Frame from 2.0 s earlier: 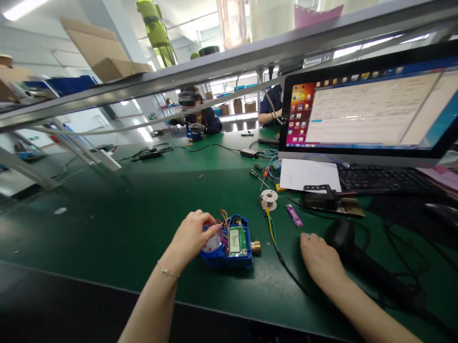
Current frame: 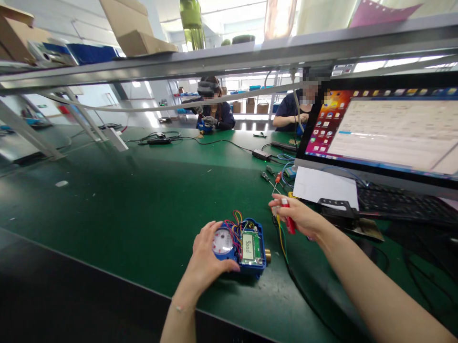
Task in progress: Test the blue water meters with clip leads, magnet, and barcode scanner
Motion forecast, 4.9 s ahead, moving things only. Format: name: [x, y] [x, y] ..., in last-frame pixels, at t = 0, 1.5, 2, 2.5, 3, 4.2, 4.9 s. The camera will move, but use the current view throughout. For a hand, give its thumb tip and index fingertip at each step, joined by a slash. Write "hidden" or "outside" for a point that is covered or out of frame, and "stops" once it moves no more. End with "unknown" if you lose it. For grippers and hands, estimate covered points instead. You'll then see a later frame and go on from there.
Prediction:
blue water meter: [239, 248] [277, 267] [276, 267] stops
red lighter: [288, 217] [301, 312] [301, 312] [301, 312] [302, 308] [303, 307] [298, 307]
left hand: [238, 259]/[222, 225] [269, 260]/[257, 262] stops
right hand: [276, 213]/[268, 202] [286, 279]/[295, 317] [285, 280]/[296, 316] [286, 280]/[297, 315] [290, 279]/[303, 315] [293, 278]/[305, 316] [286, 280]/[298, 312]

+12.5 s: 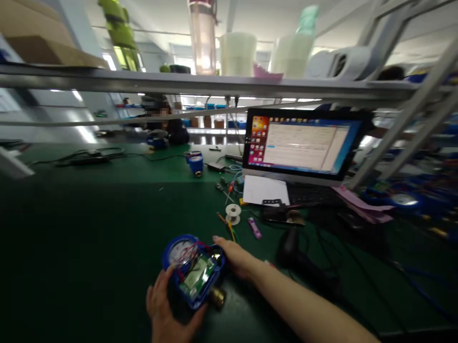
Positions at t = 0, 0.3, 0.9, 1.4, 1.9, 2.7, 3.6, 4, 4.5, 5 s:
yellow and green clip leads: [229, 229] [229, 229] [229, 229] [229, 229] [229, 229] [229, 229] [229, 229] [229, 229] [229, 229] [228, 247]
left hand: [197, 300]/[166, 273] [206, 306]/[170, 275] [197, 268]/[173, 236] [194, 264]/[189, 235] [178, 258]/[176, 243] [180, 266]/[189, 267] [174, 248]/[177, 247] [173, 252]/[174, 254] [185, 289]/[187, 282] [180, 311]/[183, 310]
right hand: [210, 236]/[208, 252] [228, 251]/[222, 251] [220, 301]/[219, 273] [210, 302]/[217, 269] [197, 305]/[215, 256] [215, 288]/[211, 244] [214, 294]/[210, 247] [210, 293]/[210, 248] [234, 260]/[234, 238] unknown

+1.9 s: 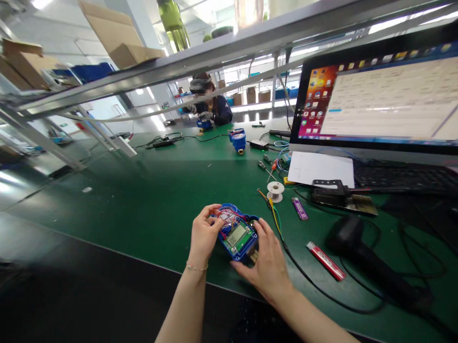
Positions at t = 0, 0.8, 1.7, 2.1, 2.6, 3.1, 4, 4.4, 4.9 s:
yellow and green clip leads: [270, 205] [270, 205] [270, 205] [270, 205] [270, 205] [269, 220] [261, 278] [278, 268] [240, 316]
left hand: [223, 219]/[221, 207] [225, 225]/[231, 227] [220, 211]/[222, 211] [219, 214]/[220, 216] [228, 243]/[230, 238] [225, 257]/[227, 256] [240, 255]/[240, 246] [217, 256]/[212, 244] [234, 255]/[237, 248]
right hand: [238, 258]/[255, 224] [254, 250]/[251, 214] [253, 254]/[250, 216] [250, 253]/[250, 217] [274, 232]/[274, 213] unknown

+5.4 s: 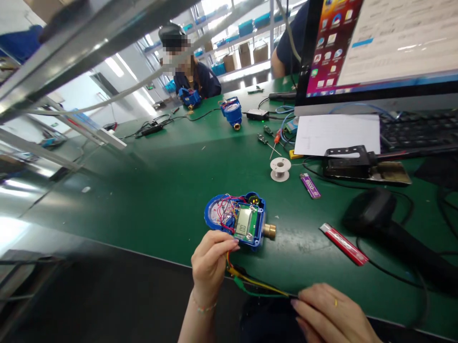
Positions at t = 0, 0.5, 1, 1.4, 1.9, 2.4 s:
yellow and green clip leads: [240, 278] [239, 265] [240, 262] stops
right hand: [310, 315]/[295, 309] [312, 289]/[302, 284] stops

